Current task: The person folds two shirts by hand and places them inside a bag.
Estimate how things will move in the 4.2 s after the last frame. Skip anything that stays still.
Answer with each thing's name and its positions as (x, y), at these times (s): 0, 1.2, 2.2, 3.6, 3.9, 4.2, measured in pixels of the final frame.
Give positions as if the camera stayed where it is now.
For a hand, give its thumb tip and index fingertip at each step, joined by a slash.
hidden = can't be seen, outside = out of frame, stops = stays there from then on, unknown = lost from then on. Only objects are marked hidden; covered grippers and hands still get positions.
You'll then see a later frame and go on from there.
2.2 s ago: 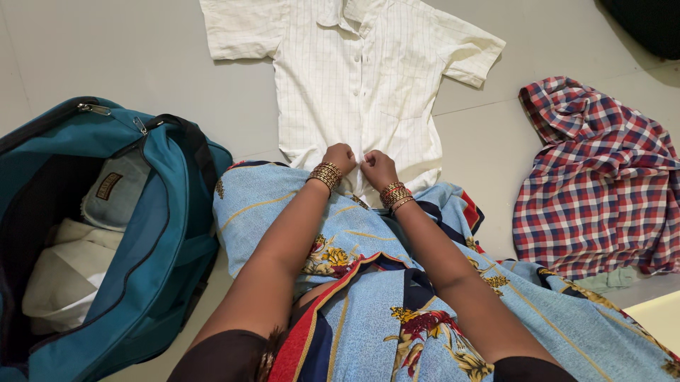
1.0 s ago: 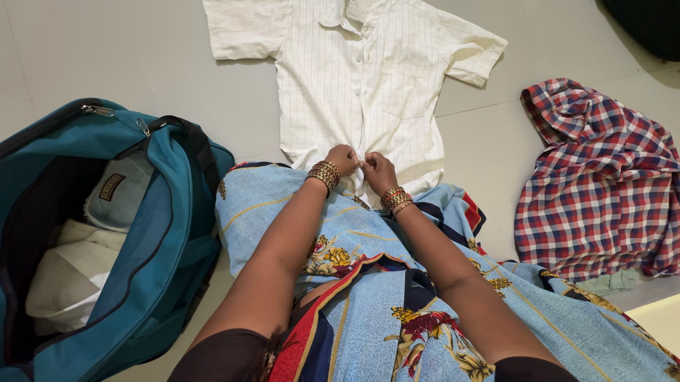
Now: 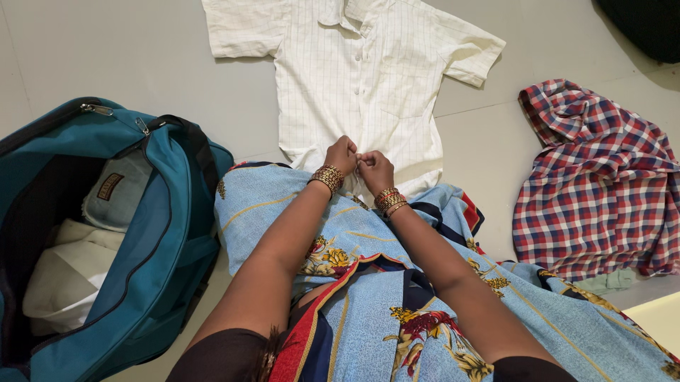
white striped short-sleeved shirt: (358, 90) (355, 112) (356, 117) (356, 117) (359, 117) (367, 115)
left hand: (358, 155)/(352, 151) (351, 199)/(352, 195) (347, 171)/(346, 164) (353, 153)/(351, 150) stops
right hand: (359, 160)/(361, 160) (355, 150)/(366, 142) (357, 150)/(360, 148) stops

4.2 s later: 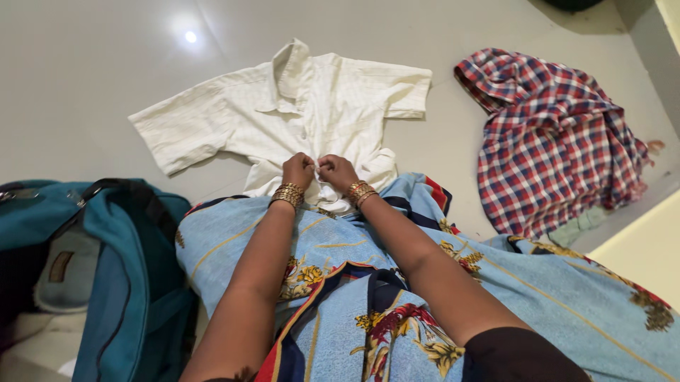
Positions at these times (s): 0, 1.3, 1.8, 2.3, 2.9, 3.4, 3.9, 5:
white striped short-sleeved shirt: (313, 127) (311, 131) (309, 128) (301, 138) stops
left hand: (312, 164)/(310, 162) (313, 163)/(301, 154) (311, 168)/(299, 159) (308, 177)/(304, 169) (292, 169)/(290, 163) (291, 167)/(292, 166) (303, 160)/(299, 158) (303, 158)/(301, 155)
right hand: (317, 168)/(316, 163) (322, 160)/(319, 163) (324, 136)/(320, 136) (310, 141)/(312, 138) (306, 168)/(312, 157) (309, 164)/(315, 164) (303, 161)/(309, 156) (304, 162)/(308, 155)

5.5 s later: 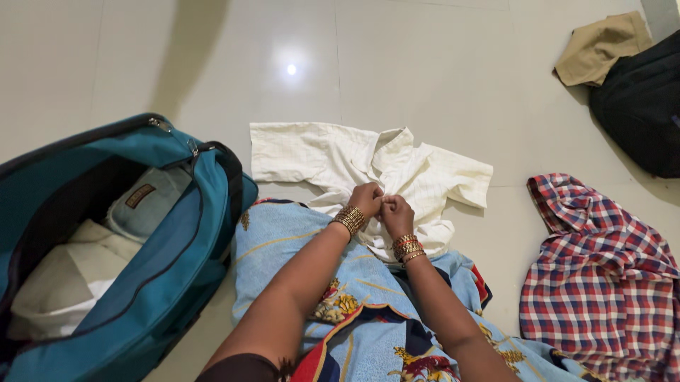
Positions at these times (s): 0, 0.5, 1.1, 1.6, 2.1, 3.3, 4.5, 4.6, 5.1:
white striped short-sleeved shirt: (382, 183) (386, 182) (394, 181) (397, 181) (403, 187) (404, 185) (393, 190) (394, 184) (418, 135)
left hand: (381, 198)/(378, 196) (385, 189)/(381, 180) (395, 194)/(393, 180) (396, 155)/(388, 146) (389, 150)/(388, 145) (392, 138)/(390, 133) (362, 154)/(345, 153) (364, 150)/(347, 148) (369, 118)/(360, 113)
right hand: (383, 203)/(383, 201) (390, 195)/(388, 196) (406, 187)/(402, 185) (403, 150)/(411, 140) (438, 159)/(450, 150) (452, 156)/(453, 150) (446, 167)/(448, 163) (432, 164)/(443, 155) (439, 112)/(458, 102)

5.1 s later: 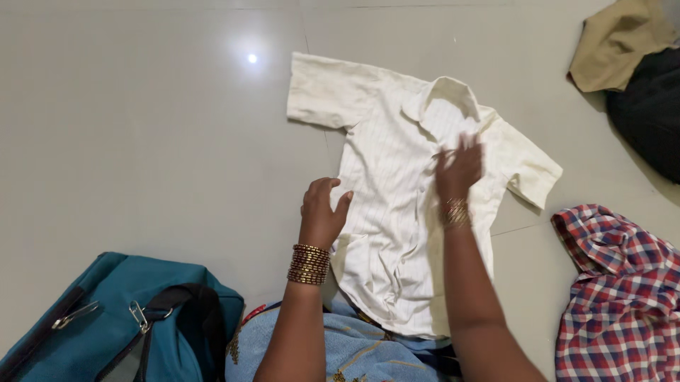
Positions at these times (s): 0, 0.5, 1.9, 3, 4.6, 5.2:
white striped short-sleeved shirt: (416, 196) (412, 172) (379, 168) (373, 175) (378, 173) (380, 170)
left hand: (350, 195)/(337, 184) (345, 206)/(334, 195) (242, 240)/(232, 229) (226, 227)/(223, 220) (439, 305)/(433, 299) (431, 309)/(425, 304)
right hand: (436, 151)/(458, 136) (354, 115)/(370, 92) (455, 294)/(460, 289) (455, 323)/(456, 317) (460, 175)/(470, 161) (413, 149)/(429, 126)

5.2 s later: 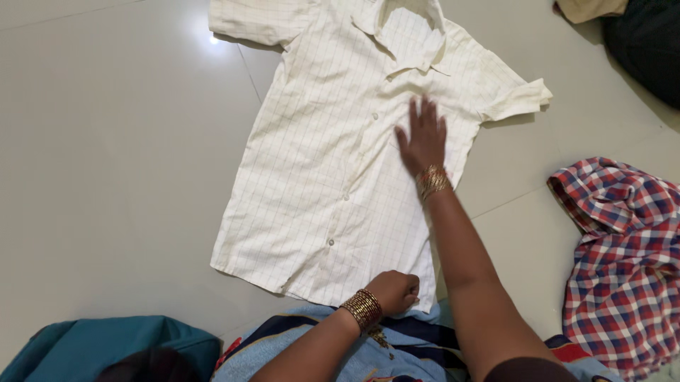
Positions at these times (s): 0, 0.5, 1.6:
white striped short-sleeved shirt: (359, 154) (373, 141) (391, 132)
left hand: (419, 300)/(412, 294) (425, 290)/(419, 279) (373, 239)/(369, 242)
right hand: (395, 127)/(413, 99) (418, 71)/(436, 58) (352, 33)/(360, 3)

